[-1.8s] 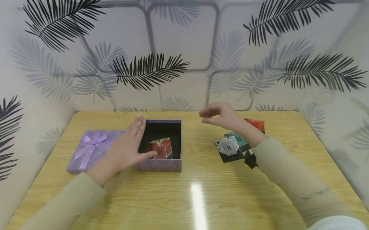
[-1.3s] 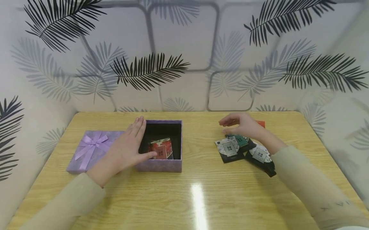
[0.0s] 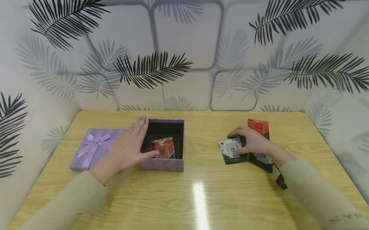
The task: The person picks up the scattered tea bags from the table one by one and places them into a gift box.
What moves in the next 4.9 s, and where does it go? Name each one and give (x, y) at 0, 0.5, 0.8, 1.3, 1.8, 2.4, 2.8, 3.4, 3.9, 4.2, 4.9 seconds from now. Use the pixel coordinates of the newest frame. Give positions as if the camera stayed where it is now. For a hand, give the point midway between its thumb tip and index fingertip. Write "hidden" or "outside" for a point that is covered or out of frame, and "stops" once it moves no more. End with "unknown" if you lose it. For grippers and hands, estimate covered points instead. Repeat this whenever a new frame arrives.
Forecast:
white and black tea bag: (232, 150) (232, 147) (228, 140) (220, 127) (203, 116) (174, 116) (166, 127) (161, 142) (160, 147) stops
right hand: (228, 142) (228, 139) (225, 131) (219, 117) (204, 105) (179, 104) (170, 115) (166, 132) (165, 137) (165, 136) (178, 123)

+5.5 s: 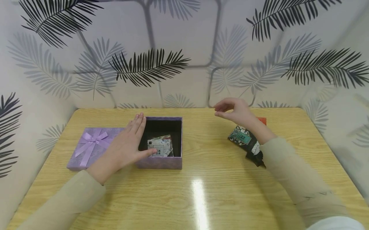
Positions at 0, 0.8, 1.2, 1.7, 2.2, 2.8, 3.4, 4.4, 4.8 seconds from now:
green patterned tea bag: (242, 138) (242, 138) (242, 138) (242, 137) (242, 137) (243, 139) (235, 126) (189, 110) (172, 118)
right hand: (213, 112) (234, 122) (235, 125) (235, 128) (234, 132) (236, 127) (234, 114) (198, 99) (184, 105)

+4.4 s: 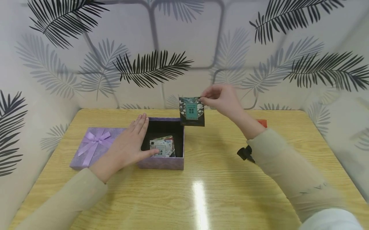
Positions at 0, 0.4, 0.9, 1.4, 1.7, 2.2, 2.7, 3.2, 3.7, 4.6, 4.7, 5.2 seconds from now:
green patterned tea bag: (192, 111) (175, 119) (167, 133) (162, 140) (163, 145) (167, 148) stops
right hand: (201, 100) (186, 106) (176, 120) (170, 128) (171, 132) (170, 133) (180, 123) (202, 112) (227, 108) (252, 110) (253, 111) (257, 118)

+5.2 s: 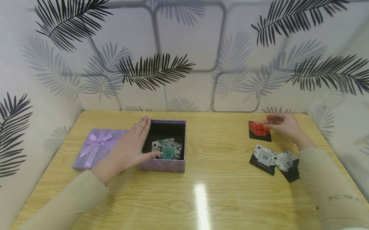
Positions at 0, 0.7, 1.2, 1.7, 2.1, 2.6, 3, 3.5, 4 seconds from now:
red and black tea bag: (259, 131) (263, 126) (263, 127) (256, 122) (243, 114) (221, 113) (198, 117) (175, 128) (165, 139)
right hand: (259, 120) (261, 122) (261, 124) (256, 114) (246, 105) (226, 103) (206, 106) (184, 116) (173, 127)

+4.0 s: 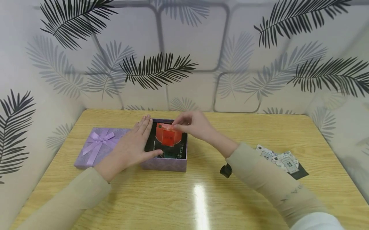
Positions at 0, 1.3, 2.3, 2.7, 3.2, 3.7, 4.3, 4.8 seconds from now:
red and black tea bag: (168, 137) (172, 149) stops
right hand: (175, 126) (174, 136) (205, 130) (227, 128) (253, 127) (269, 134) (266, 144) (261, 150)

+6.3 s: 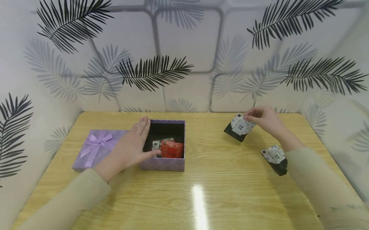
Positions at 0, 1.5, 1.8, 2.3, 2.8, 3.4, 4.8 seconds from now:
white and black tea bag: (240, 127) (170, 127) (166, 135) (168, 144) (171, 150) stops
right hand: (240, 117) (173, 115) (168, 123) (168, 133) (169, 138) (174, 131) (244, 120)

